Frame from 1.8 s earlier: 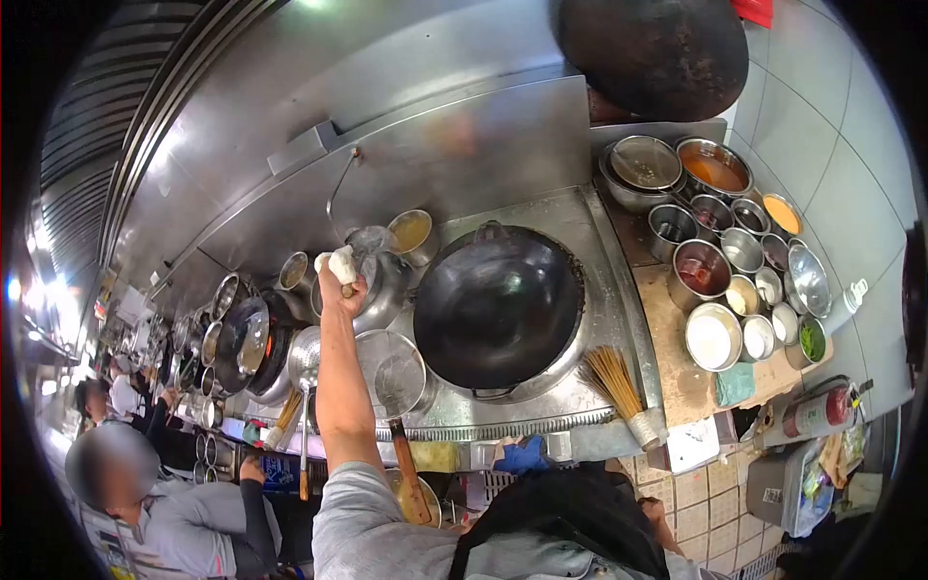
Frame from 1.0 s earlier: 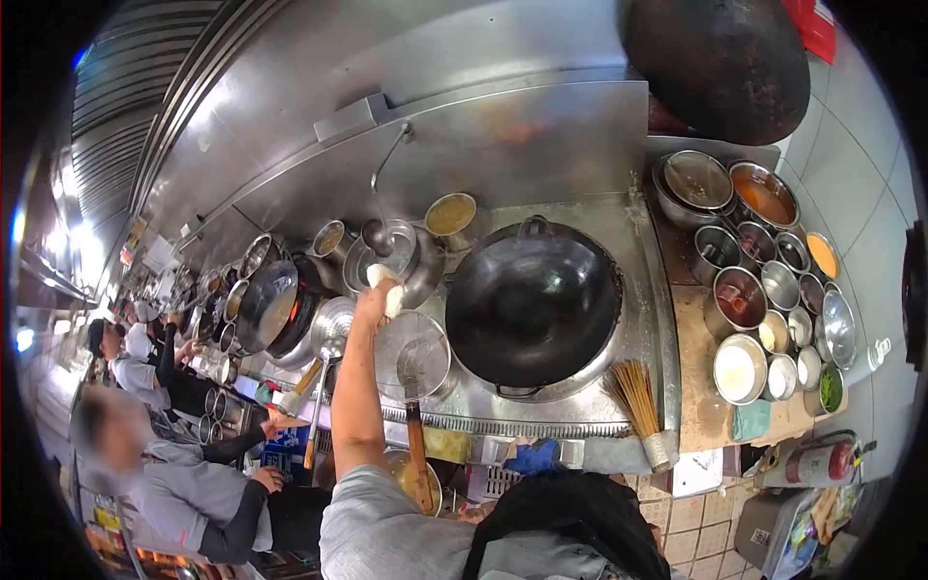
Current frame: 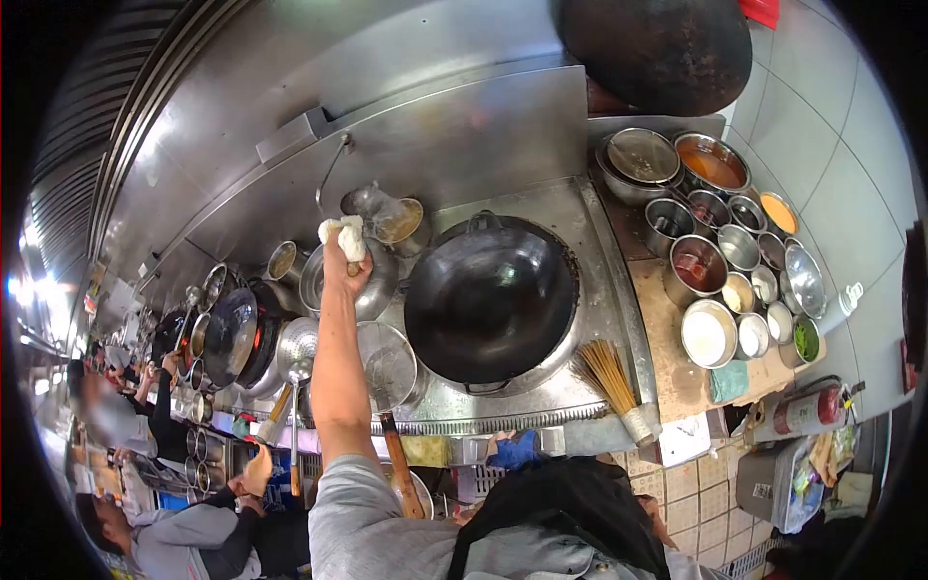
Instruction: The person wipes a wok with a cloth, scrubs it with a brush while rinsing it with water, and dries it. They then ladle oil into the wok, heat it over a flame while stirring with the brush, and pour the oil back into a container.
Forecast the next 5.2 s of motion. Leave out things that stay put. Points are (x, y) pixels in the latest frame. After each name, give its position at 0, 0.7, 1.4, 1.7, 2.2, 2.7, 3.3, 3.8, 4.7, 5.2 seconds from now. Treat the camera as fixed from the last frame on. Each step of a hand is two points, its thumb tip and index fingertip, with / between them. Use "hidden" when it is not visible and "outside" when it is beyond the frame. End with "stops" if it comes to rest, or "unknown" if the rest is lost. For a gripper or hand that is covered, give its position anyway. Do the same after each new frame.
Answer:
white cloth: (345, 236) (337, 316) (320, 275) (344, 229) (366, 265) (359, 447) (441, 489) (463, 481) (521, 555) (543, 558)
long steel ladle with wooden grip: (355, 222) (331, 278) (338, 267) (358, 211) (368, 219) (355, 366) (403, 415) (408, 414) (416, 426) (416, 426)
bamboo wok brush: (615, 389) (615, 389) (615, 389) (615, 389) (615, 389) (622, 358) (606, 275) (610, 376) (608, 384) (608, 384)
flat fine-mesh skimmer: (642, 155) (642, 155) (642, 155) (642, 155) (642, 155) (642, 155) (642, 155) (642, 155) (642, 155) (546, 176)
left hand: (336, 224)/(351, 228) (341, 310)/(346, 321) (312, 265)/(323, 264) (339, 218)/(353, 223) (370, 260)/(373, 270) (349, 442)/(368, 435) (436, 486)/(446, 478) (472, 482)/(466, 474) (538, 554)/(517, 551) (558, 557)/(547, 557)
right hand: (633, 499)/(630, 498) (634, 502)/(631, 504) (635, 506)/(630, 507) (630, 500)/(628, 498) (649, 461)/(649, 464) (649, 402)/(657, 365) (608, 301)/(612, 280) (617, 407)/(624, 379) (694, 204)/(686, 210) (637, 238)/(629, 225)

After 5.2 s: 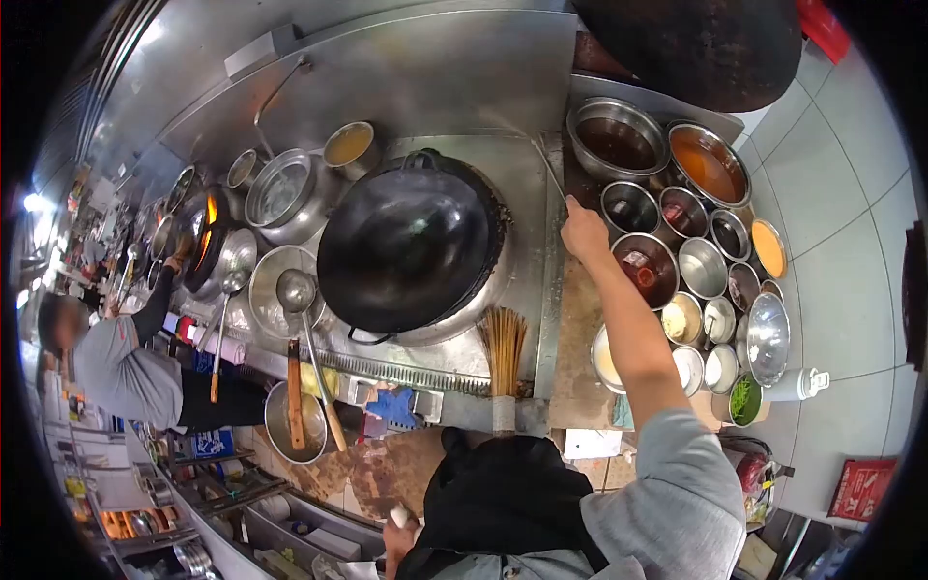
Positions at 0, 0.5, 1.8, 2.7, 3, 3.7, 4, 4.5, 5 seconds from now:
white cloth: (399, 516) (383, 500) hidden outside (371, 546) (302, 433) (306, 439) (356, 540) (411, 574)
long steel ladle with wooden grip: (313, 355) (313, 355) (313, 355) (313, 355) (313, 355) (325, 328) (327, 321) (301, 425) (329, 416)
flat fine-mesh skimmer: (508, 125) (513, 137) (627, 124) stops
left hand: (411, 520)/(404, 516) (390, 505)/(386, 499) (418, 548)/(405, 537) outside (369, 545)/(373, 541) (295, 429)/(306, 419) (300, 436)/(310, 428) (362, 538)/(362, 541) (418, 575)/(420, 574)
right hand: (575, 220)/(571, 203) (555, 258)/(560, 238) (668, 250)/(661, 244) (429, 496)/(424, 492) (358, 436)/(367, 431) (351, 412)/(348, 400) (363, 418)/(360, 406) (353, 493)/(348, 474) (337, 447)/(334, 439)

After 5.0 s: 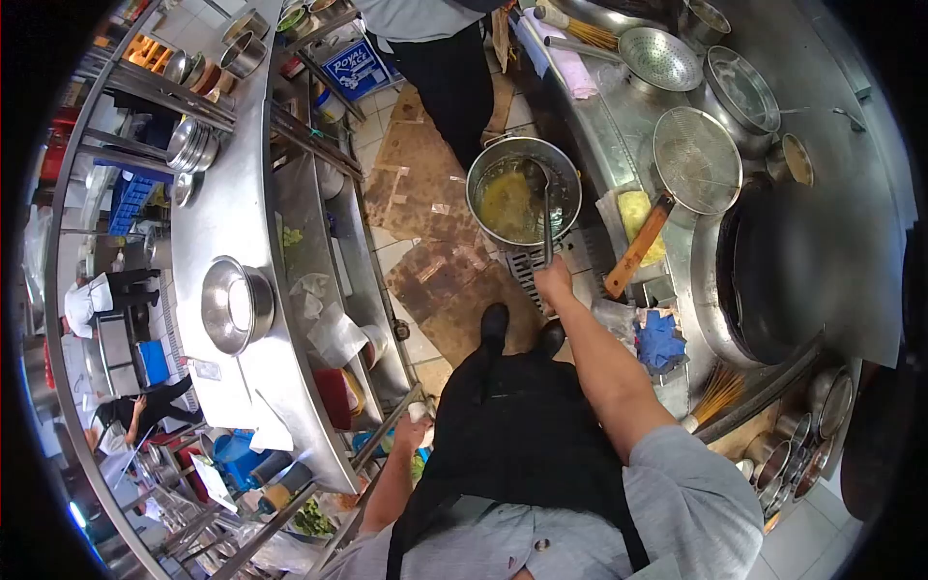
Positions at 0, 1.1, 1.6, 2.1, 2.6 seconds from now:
white cloth: (418, 412) (433, 343) (455, 334) (447, 331) (444, 347)
long steel ladle with wooden grip: (547, 225) (613, 278) (762, 366) (776, 384) (683, 265)
left hand: (428, 422)/(422, 418) (445, 356)/(438, 352) (464, 348)/(453, 344) (458, 344)/(446, 335) (455, 358)/(440, 352)
right hand: (544, 267)/(550, 258) (641, 381)/(630, 355) (741, 471)/(743, 439) (726, 451)/(749, 438) (647, 416)/(677, 380)

